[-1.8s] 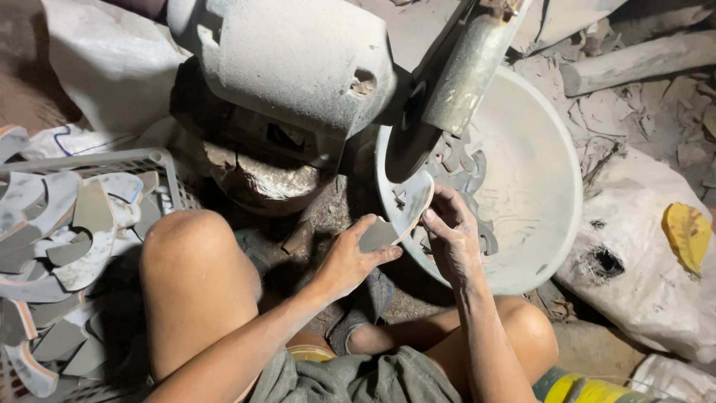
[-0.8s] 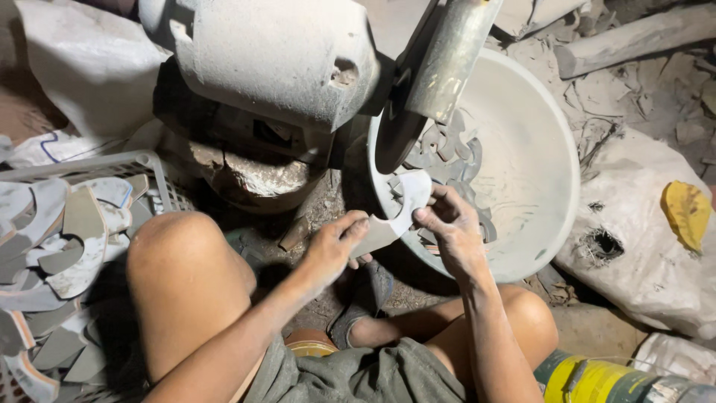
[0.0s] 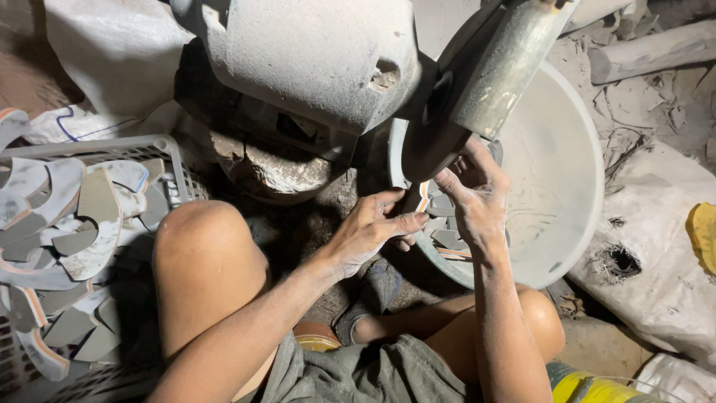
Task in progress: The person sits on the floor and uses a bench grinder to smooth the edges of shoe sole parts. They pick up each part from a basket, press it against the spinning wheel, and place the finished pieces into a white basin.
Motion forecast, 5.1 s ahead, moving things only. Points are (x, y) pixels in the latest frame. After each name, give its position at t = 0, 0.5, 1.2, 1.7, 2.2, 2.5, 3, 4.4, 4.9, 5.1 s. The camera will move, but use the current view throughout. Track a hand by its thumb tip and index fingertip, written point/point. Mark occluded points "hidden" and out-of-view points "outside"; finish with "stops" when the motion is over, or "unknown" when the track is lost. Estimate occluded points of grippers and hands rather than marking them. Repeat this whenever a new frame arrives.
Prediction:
curved gray sole piece with orange-striped edge: (420, 196) (415, 188) (391, 229) (405, 197) (381, 233) (400, 214) (400, 201) hidden (40, 195) (40, 195)
curved gray sole piece with orange-striped edge: hidden hidden hidden hidden hidden hidden hidden hidden (425, 220) (415, 207)
left hand: (420, 221)/(414, 200) (418, 217)/(417, 208) (398, 269)/(387, 241) (410, 225)/(407, 213) (380, 283)/(373, 251) (400, 260)/(395, 241) (393, 247)/(376, 221) (359, 248)/(367, 252) (422, 267)/(404, 237) (409, 242)/(394, 214)
right hand: (433, 172)/(446, 136) (430, 168)/(440, 138) (424, 221)/(432, 191) (426, 165)/(436, 137) (413, 232)/(421, 199) (428, 207)/(436, 177) (416, 186)/(422, 167) (470, 234)/(475, 234) (434, 213)/(445, 211) (436, 191)/(425, 185)

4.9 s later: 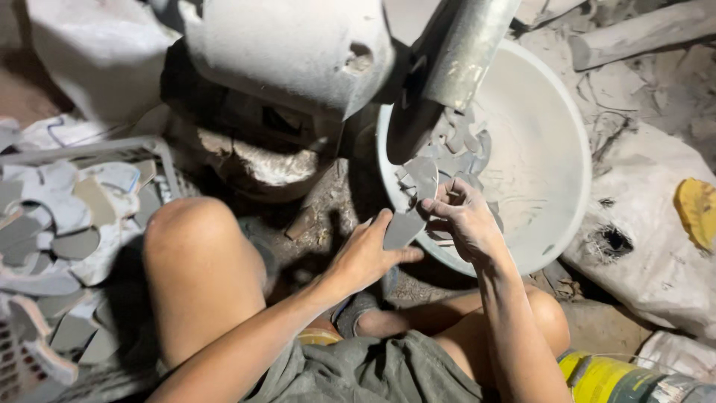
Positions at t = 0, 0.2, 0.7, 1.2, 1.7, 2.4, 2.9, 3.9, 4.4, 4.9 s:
curved gray sole piece with orange-striped edge: (416, 206) (406, 194) (397, 177) (390, 178) (388, 209) (399, 187) (387, 203) (415, 183) (404, 179) (403, 177)
left hand: (416, 251)/(397, 224) (402, 228)/(387, 203) (399, 193)/(384, 184) (395, 189)/(391, 211) (384, 253)/(367, 227) (404, 205)/(378, 187) (393, 212)/(372, 202) (404, 231)/(404, 224) (406, 206)/(389, 190) (405, 198)/(398, 190)
right hand: (425, 199)/(435, 197) (424, 176)/(413, 171) (417, 150)/(415, 125) (408, 147)/(411, 120) (398, 213)/(403, 178) (415, 165)/(413, 144) (399, 179)/(409, 150) (425, 196)/(433, 161) (417, 159)/(426, 129) (414, 155)/(423, 122)

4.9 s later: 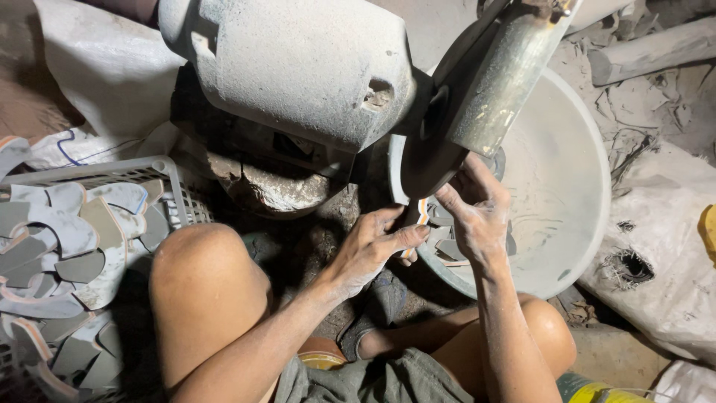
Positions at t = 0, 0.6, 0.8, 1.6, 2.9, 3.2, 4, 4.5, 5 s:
curved gray sole piece with orange-striped edge: (418, 208) (390, 235) (403, 224) (407, 210) (417, 212) (401, 216) (401, 221) (171, 242) (48, 284)
left hand: (421, 234)/(412, 218) (392, 294)/(387, 279) (404, 287)/(394, 269) (411, 237)/(403, 228) (417, 241)/(420, 232) (403, 253)/(387, 229) (398, 257)/(388, 242) (252, 264)/(292, 228) (389, 289)/(405, 273)
right hand: (432, 188)/(442, 152) (402, 250)/(407, 225) (424, 244)/(432, 208) (419, 194)/(429, 166) (435, 193)/(456, 157) (412, 212)/(423, 187) (412, 208)/(419, 183) (459, 227)/(459, 215) (446, 259)/(452, 236)

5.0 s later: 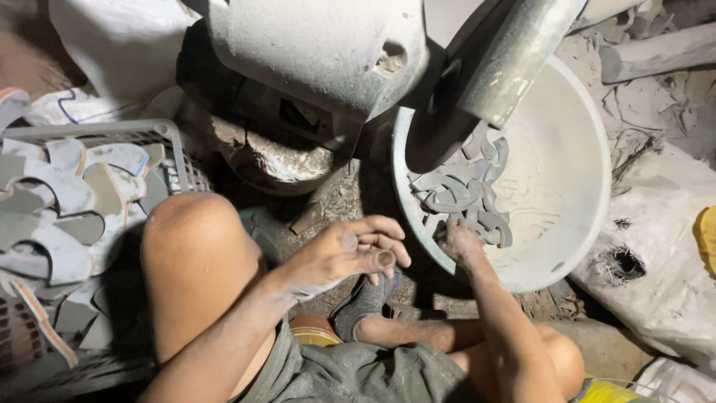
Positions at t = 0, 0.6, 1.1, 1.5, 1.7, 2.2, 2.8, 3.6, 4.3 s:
curved gray sole piece with orange-striped edge: hidden (405, 222) (417, 188) (403, 183) (403, 183) (402, 187) (394, 246) (401, 187) (413, 227)
left hand: (389, 260)/(404, 246) (411, 244)/(389, 225) (415, 218)/(394, 188) (410, 199)/(390, 220) (411, 196)/(390, 220) (406, 203)/(387, 195) (382, 287)/(369, 243) (402, 205)/(383, 198) (385, 242)/(385, 224)
right hand: (442, 245)/(448, 222) (396, 285)/(408, 255) (439, 170)/(439, 142) (431, 152)/(428, 133) (432, 147)/(429, 134) (423, 155)/(423, 143) (416, 244)/(420, 206) (418, 163)/(423, 138) (434, 219)/(440, 193)

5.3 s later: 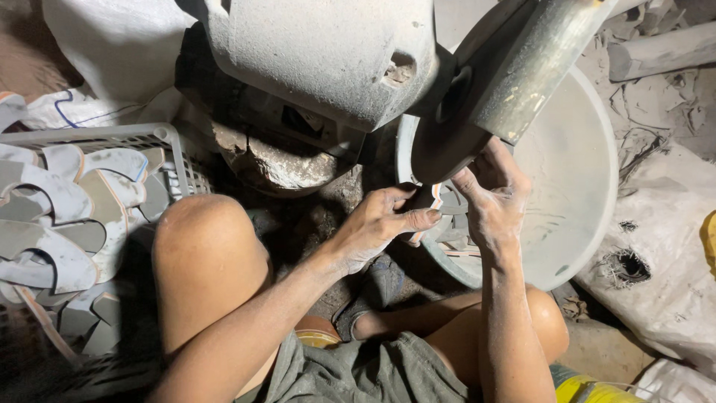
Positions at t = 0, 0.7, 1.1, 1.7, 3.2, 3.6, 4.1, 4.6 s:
curved gray sole piece with orange-striped edge: (431, 196) (407, 207) (404, 214) (410, 199) (390, 247) (178, 190) (105, 203) (105, 203)
left hand: (431, 223)/(429, 211) (404, 247)/(403, 242) (399, 277)/(389, 264) (409, 231)/(404, 218) (397, 292)/(381, 257) (198, 215)/(250, 170) (365, 259)/(382, 249) (432, 249)/(419, 234)
right hand: (449, 167)/(460, 136) (417, 202)/(425, 178) (419, 226)/(425, 198) (425, 182)/(432, 161) (421, 228)/(428, 193) (449, 211)/(456, 197) (415, 191)/(424, 185) (425, 248)/(447, 204)

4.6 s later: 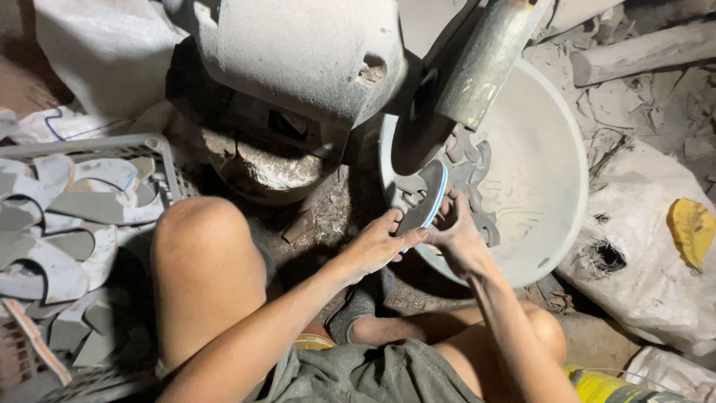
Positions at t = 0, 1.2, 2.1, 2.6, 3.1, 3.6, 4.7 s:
curved gray sole piece with blue-striped edge: (428, 201) (399, 183) (394, 239) (404, 183) (392, 208) (414, 207) (410, 179)
left hand: (421, 233)/(409, 222) (404, 190)/(395, 213) (386, 275)/(365, 231) (409, 201)/(396, 212) (382, 246)/(367, 220) (375, 218)/(386, 225) (414, 203)/(417, 196)
right hand: (415, 233)/(433, 191) (421, 147)/(419, 130) (413, 239)/(417, 198) (419, 159)/(423, 141) (401, 207)/(411, 178) (436, 199)/(442, 174) (422, 151)/(436, 118)

